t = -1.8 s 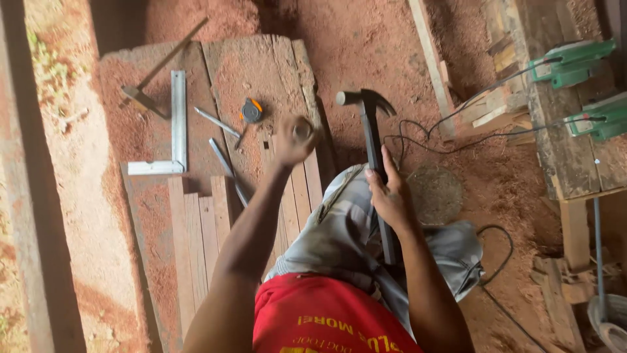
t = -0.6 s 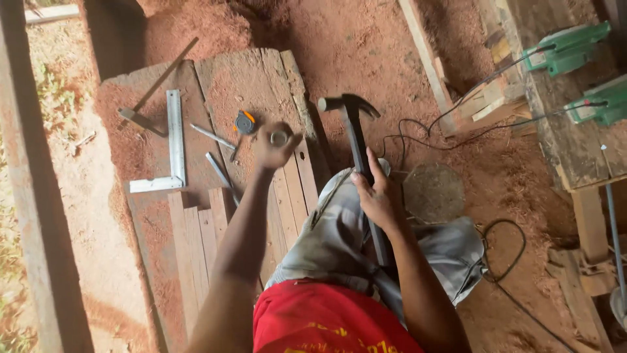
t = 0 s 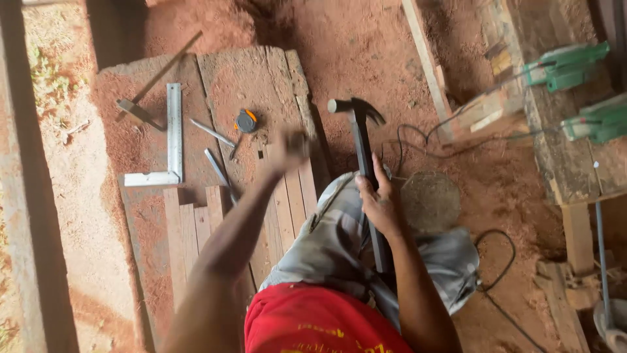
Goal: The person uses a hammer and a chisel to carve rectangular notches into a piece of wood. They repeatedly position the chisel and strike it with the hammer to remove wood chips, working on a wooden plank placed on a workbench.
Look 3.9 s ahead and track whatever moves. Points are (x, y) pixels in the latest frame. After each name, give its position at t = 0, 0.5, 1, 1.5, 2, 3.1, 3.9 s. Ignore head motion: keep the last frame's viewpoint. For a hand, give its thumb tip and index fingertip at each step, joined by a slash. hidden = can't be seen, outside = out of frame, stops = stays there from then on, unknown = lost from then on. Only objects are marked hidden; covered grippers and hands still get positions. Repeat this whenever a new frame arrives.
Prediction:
wide chisel with metal-capped handle: (294, 145) (276, 153) (252, 134) (262, 131) (267, 134) (271, 138) (271, 142)
left hand: (312, 133)/(299, 139) (295, 151)/(289, 151) (234, 126)/(238, 129) (269, 121)/(252, 103) (282, 125)/(279, 126) (287, 132)/(281, 134) (287, 138)/(280, 139)

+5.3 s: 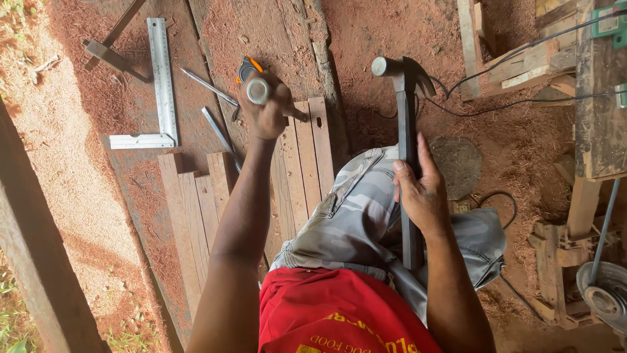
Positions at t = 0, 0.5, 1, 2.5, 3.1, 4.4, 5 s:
black claw hammer: (407, 144) (405, 145) (408, 145) (422, 124) (574, 156) (387, 165) (386, 162)
wide chisel with metal-capped handle: (271, 100) (269, 111) (274, 115) (292, 103) (300, 102) (238, 168) (244, 154)
left hand: (280, 89)/(278, 90) (282, 101)/(277, 101) (293, 108)/(285, 109) (310, 99)/(303, 100) (319, 96)/(304, 101) (249, 171)/(246, 154) (247, 186)/(253, 171)
right hand: (396, 162)/(415, 131) (394, 163)/(414, 132) (396, 163)/(416, 132) (385, 187)/(423, 142) (430, 212)/(478, 169) (378, 182)/(397, 146) (378, 182)/(397, 145)

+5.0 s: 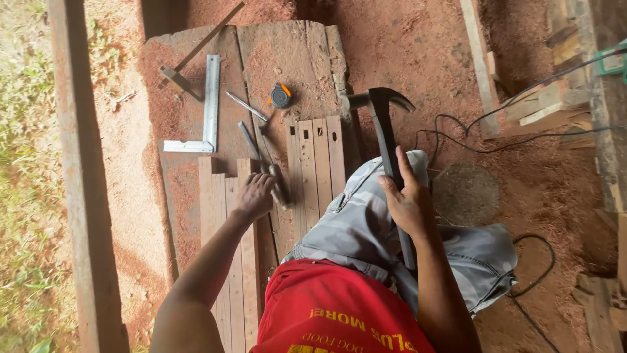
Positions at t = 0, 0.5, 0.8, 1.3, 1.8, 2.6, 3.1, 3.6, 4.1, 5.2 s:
black claw hammer: (389, 160) (389, 160) (389, 159) (388, 158) (387, 159) (389, 154) (391, 154) (336, 134) (373, 99) (407, 144)
narrow chisel with wooden handle: (260, 162) (260, 162) (260, 162) (261, 163) (299, 83) (297, 94) (313, 98) (316, 113) (320, 111) (319, 83)
left hand: (270, 192)/(277, 180) (264, 188)/(274, 179) (263, 187)/(273, 181) (267, 173)/(273, 167) (312, 67)/(298, 58) (305, 77)/(301, 85) (325, 80)/(314, 94) (331, 101)/(325, 105) (336, 99)/(327, 110) (333, 53)/(330, 67)
right hand: (380, 177)/(400, 146) (379, 178)/(400, 147) (379, 178)/(400, 147) (378, 177)/(400, 146) (377, 178)/(398, 147) (380, 174)/(401, 142) (380, 175)/(402, 141) (352, 163)/(358, 122) (370, 156)/(397, 115) (398, 160)/(421, 133)

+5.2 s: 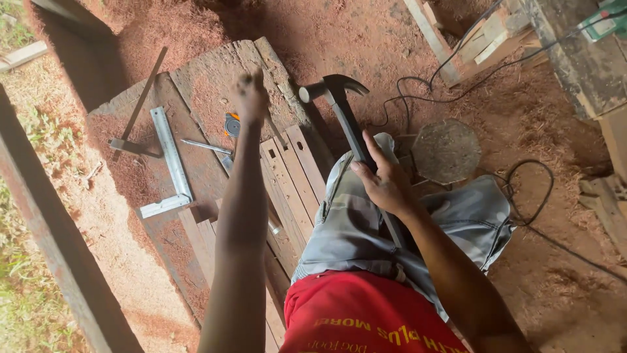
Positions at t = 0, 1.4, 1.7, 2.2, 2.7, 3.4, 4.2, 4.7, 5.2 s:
black claw hammer: (358, 145) (389, 145) (382, 141) (383, 142) (421, 143) (474, 156) (348, 167) (340, 169) (341, 168)
narrow chisel with wooden handle: (261, 108) (310, 148) (314, 141) (313, 140) (309, 135) (294, 142) (274, 146) (283, 196) (227, 154)
left hand: (261, 76)/(264, 90) (350, 151)/(342, 129) (350, 136)/(343, 120) (349, 134)/(337, 113) (337, 124)/(326, 108) (311, 129)/(298, 120) (291, 130)/(281, 135) (288, 206)/(288, 197) (231, 130)/(219, 134)
right hand: (354, 164)/(367, 130) (373, 161)/(390, 131) (370, 159)/(392, 130) (371, 158)/(394, 127) (402, 161)/(437, 120) (435, 174)/(508, 125) (343, 186)/(356, 150) (339, 194)/(348, 157) (338, 191)/(349, 155)

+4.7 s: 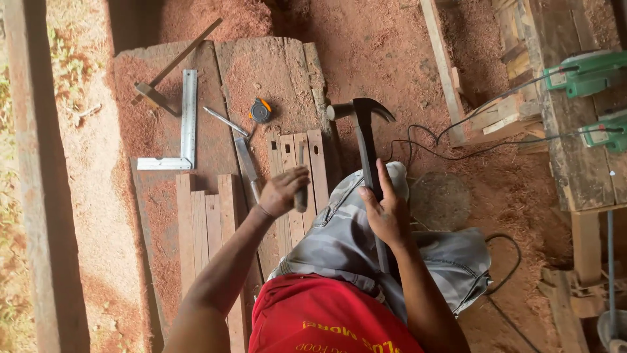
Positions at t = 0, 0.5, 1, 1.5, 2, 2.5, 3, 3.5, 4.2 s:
black claw hammer: (369, 167) (370, 166) (370, 166) (368, 165) (368, 178) (344, 176) (350, 163) (354, 181) (382, 165)
narrow chisel with wooden handle: (300, 178) (266, 121) (284, 125) (276, 122) (297, 149) (296, 152) (295, 148) (303, 189) (295, 94)
left hand: (301, 189)/(306, 180) (278, 100)/(265, 99) (297, 117)/(292, 117) (284, 104)/(282, 116) (309, 131)/(305, 139) (319, 142)/(307, 136) (308, 134)/(304, 130) (319, 173)/(312, 173) (290, 65)/(292, 63)
right hand: (361, 189)/(379, 159) (361, 186)/(381, 157) (360, 187)/(381, 157) (360, 187)/(381, 157) (364, 206)/(381, 181) (346, 212)/(360, 182) (352, 205)/(367, 173) (361, 201)/(371, 169) (375, 186)/(395, 159)

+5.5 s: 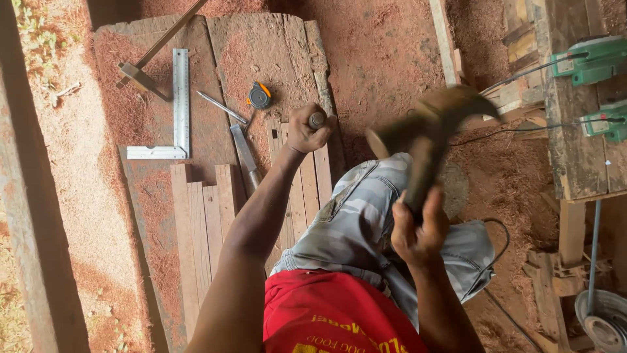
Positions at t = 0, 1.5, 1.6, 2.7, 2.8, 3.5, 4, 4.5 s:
black claw hammer: (424, 167) (382, 157) (382, 158) (384, 152) (385, 152) (384, 153) (379, 154) (378, 154)
narrow chisel with wooden handle: (313, 124) (264, 95) (261, 111) (253, 109) (259, 103) (277, 110) (303, 113) (306, 110)
left hand: (331, 121)/(320, 125) (275, 78)/(272, 83) (273, 89)/(267, 88) (268, 86)/(250, 81) (278, 92)/(252, 71) (296, 93)/(284, 100) (326, 104)/(308, 109) (324, 96)/(315, 106)
right hand: (399, 205)/(427, 181) (376, 180)/(394, 151) (376, 182)/(394, 152) (374, 177)/(395, 144) (374, 177)/(395, 145) (374, 178)/(395, 146) (370, 181)/(391, 148) (370, 180)/(390, 148)

